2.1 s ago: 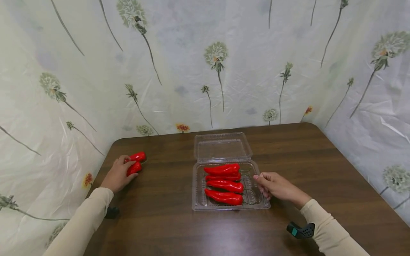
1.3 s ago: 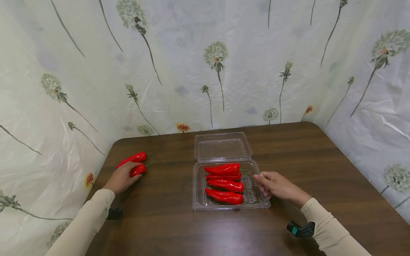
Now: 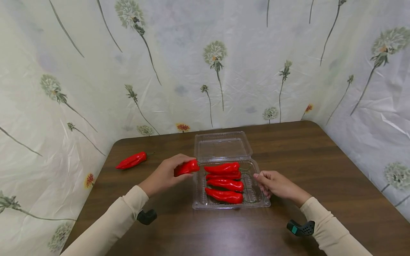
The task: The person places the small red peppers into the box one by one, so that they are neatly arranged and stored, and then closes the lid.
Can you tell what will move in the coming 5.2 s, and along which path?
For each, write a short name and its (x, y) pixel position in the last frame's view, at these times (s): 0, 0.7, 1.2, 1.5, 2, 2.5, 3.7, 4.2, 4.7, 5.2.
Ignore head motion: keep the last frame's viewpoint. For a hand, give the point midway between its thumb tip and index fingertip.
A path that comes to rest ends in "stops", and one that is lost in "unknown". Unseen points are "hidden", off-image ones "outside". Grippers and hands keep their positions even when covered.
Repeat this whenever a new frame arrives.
small red pepper: (186, 168) (208, 174) (222, 178) (227, 180) (229, 183) (229, 183) (224, 187) stops
left hand: (202, 168) (222, 173) (237, 178) (241, 179) (243, 181) (243, 182) (209, 157) (167, 149) (150, 155) (150, 158)

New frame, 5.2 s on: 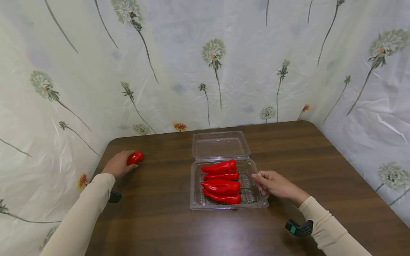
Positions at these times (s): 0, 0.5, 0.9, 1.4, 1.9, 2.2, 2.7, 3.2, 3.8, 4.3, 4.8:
small red pepper: (132, 159) (135, 161) (153, 158) (189, 160) (218, 169) (223, 172) (224, 173) (224, 176) (224, 177) (221, 176) (218, 177)
left hand: (147, 157) (150, 159) (168, 156) (202, 160) (228, 169) (234, 172) (236, 172) (234, 174) (234, 176) (232, 174) (222, 163)

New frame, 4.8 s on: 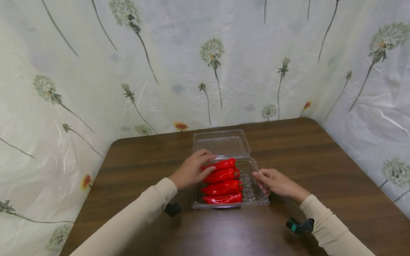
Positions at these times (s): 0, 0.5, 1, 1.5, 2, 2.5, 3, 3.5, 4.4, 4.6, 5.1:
clear plastic box with hinged lid: (226, 171) (226, 171) (226, 171) (226, 171) (227, 170) (226, 166) (226, 163) (226, 168) (226, 179) stops
left hand: (223, 162) (204, 144) (201, 143) (205, 145) (204, 142) (202, 138) (200, 139) (199, 151) (198, 172) (199, 176) (200, 182)

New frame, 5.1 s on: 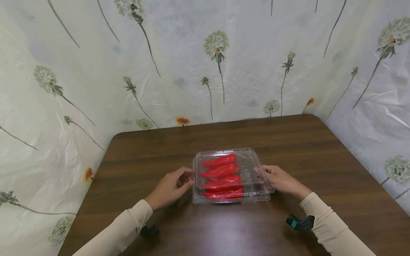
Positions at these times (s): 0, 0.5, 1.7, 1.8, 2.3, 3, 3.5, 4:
left hand: (203, 177) (204, 182) (203, 181) (203, 181) (201, 183) (205, 201) stops
right hand: (262, 174) (262, 173) (272, 194) stops

